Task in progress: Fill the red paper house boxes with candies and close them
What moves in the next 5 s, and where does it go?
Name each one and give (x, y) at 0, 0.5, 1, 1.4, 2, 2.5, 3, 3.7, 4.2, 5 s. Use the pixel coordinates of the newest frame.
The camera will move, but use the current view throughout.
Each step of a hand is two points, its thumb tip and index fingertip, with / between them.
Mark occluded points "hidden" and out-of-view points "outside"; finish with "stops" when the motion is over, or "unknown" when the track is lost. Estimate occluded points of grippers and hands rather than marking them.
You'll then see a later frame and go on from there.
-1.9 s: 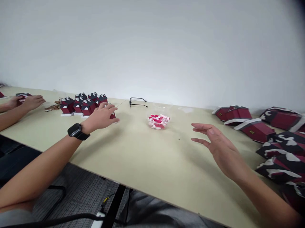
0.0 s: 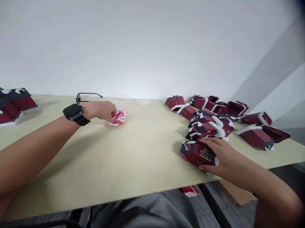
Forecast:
red house box with snowy roof: (198, 154) (147, 124) (149, 123) (142, 131) (155, 115) (155, 114) (156, 113) (153, 115) (153, 116) (144, 129)
red and white striped candy piece: hidden hidden hidden (137, 113) (152, 119) (146, 113) (146, 116) (145, 118) (146, 118) (141, 128)
right hand: (200, 161)/(198, 142) (149, 133)/(147, 110) (144, 126)/(154, 110) (142, 136)/(148, 112) (149, 119)/(159, 115) (148, 119)/(158, 112) (148, 120)/(160, 109) (146, 123)/(157, 109) (147, 123)/(155, 111) (143, 133)/(146, 123)

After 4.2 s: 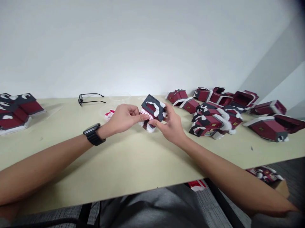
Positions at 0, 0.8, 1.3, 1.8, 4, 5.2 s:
red house box with snowy roof: (153, 112) (130, 128) (52, 158) hidden hidden hidden
red house box with snowy roof: (205, 125) (205, 125) (205, 125) (205, 125) (161, 125) (161, 100)
red and white striped candy piece: (147, 115) (142, 126) hidden hidden hidden hidden
red and white striped candy piece: hidden hidden hidden hidden (118, 102) (152, 104)
left hand: (151, 117)/(141, 118) (148, 133)/(152, 107) (79, 157)/(89, 135) outside (119, 105)/(115, 107) (152, 104)/(150, 105)
right hand: (147, 120)/(156, 107) (144, 131)/(147, 119) (148, 121)/(145, 118) (148, 121)/(145, 121) (166, 130)/(155, 115) (156, 107)/(171, 101)

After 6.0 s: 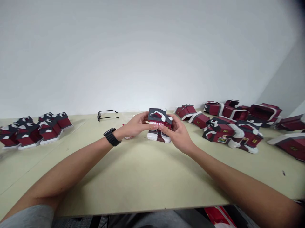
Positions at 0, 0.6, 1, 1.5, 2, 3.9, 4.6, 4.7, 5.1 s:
red house box with snowy roof: (159, 125) (161, 130) (160, 136) (146, 149) (12, 150) stops
red house box with snowy roof: (217, 131) (217, 131) (217, 131) (217, 131) (217, 131) (186, 133) (167, 121) stops
red and white striped candy piece: (156, 124) (153, 131) (152, 135) (139, 150) hidden hidden hidden hidden hidden
left hand: (159, 126)/(160, 118) (157, 135)/(151, 125) (156, 139)/(154, 127) (140, 154)/(145, 141) (65, 133)/(72, 125) unknown
right hand: (158, 125)/(162, 118) (154, 132)/(157, 126) (153, 136)/(158, 131) (154, 132)/(152, 130) (154, 133)/(152, 133) (183, 134)/(181, 125) (165, 120)/(177, 117) stops

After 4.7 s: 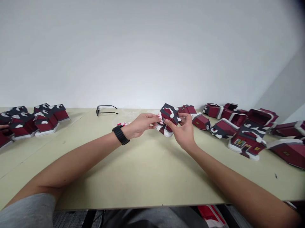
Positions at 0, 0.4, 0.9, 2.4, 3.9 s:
red house box with snowy roof: (168, 119) (169, 118) (169, 117) (168, 119) (161, 126)
red and white striped candy piece: (160, 118) (162, 118) (162, 119) (162, 119) (159, 125)
left hand: (165, 119)/(161, 122) (166, 118)/(163, 123) (167, 120)/(163, 124) (165, 120)/(164, 126) (164, 128)/(158, 120)
right hand: (165, 119)/(178, 116) (165, 120)/(179, 115) (164, 122)/(179, 115) (165, 123)/(175, 112) (163, 127)/(161, 118)

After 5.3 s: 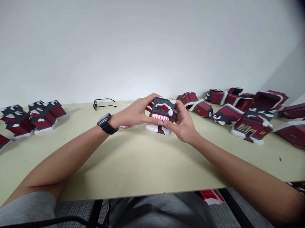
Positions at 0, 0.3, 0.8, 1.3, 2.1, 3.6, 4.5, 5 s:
red house box with snowy roof: (163, 115) (163, 115) (164, 117) (164, 113) (163, 116) (126, 141) (64, 116) (62, 114)
red and white striped candy piece: (160, 117) (160, 117) (162, 116) (162, 107) (161, 107) hidden hidden hidden
left hand: (165, 124)/(165, 105) (166, 125)/(166, 106) (167, 122)/(161, 108) (167, 109)/(164, 101) (168, 111)/(169, 102) (132, 145)/(137, 132) (74, 114)/(74, 109) (79, 118)/(75, 115)
right hand: (160, 122)/(165, 104) (160, 123)/(166, 103) (163, 119)/(166, 106) (162, 114)/(164, 102) (165, 108)/(161, 105) (159, 119)/(159, 110) (161, 119)/(161, 109) (180, 110)/(178, 103)

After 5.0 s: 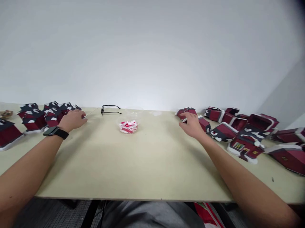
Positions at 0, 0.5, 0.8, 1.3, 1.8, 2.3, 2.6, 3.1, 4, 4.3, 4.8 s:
red house box with snowy roof: (202, 125) (189, 125) (172, 126) (172, 124) (170, 128) (173, 136) (168, 132) (172, 132) (173, 133) (170, 132) (169, 132)
left hand: (88, 120)/(85, 117) (102, 116)/(100, 113) (124, 127)/(127, 123) (127, 130)/(127, 129) (126, 131)/(126, 130) (121, 129)/(123, 131) (126, 131)/(124, 132) (126, 131)/(128, 127) (124, 127)/(122, 126) (121, 126)/(121, 126) (119, 117)/(121, 117)
right hand: (180, 123)/(179, 116) (185, 126)/(187, 121) (169, 132)/(170, 119) (174, 126)/(176, 114) (169, 121)/(171, 123) (168, 128)/(167, 122) (166, 132)/(166, 119) (166, 133)/(166, 120) (167, 136)/(167, 117) (166, 136)/(165, 120) (165, 139)/(164, 119)

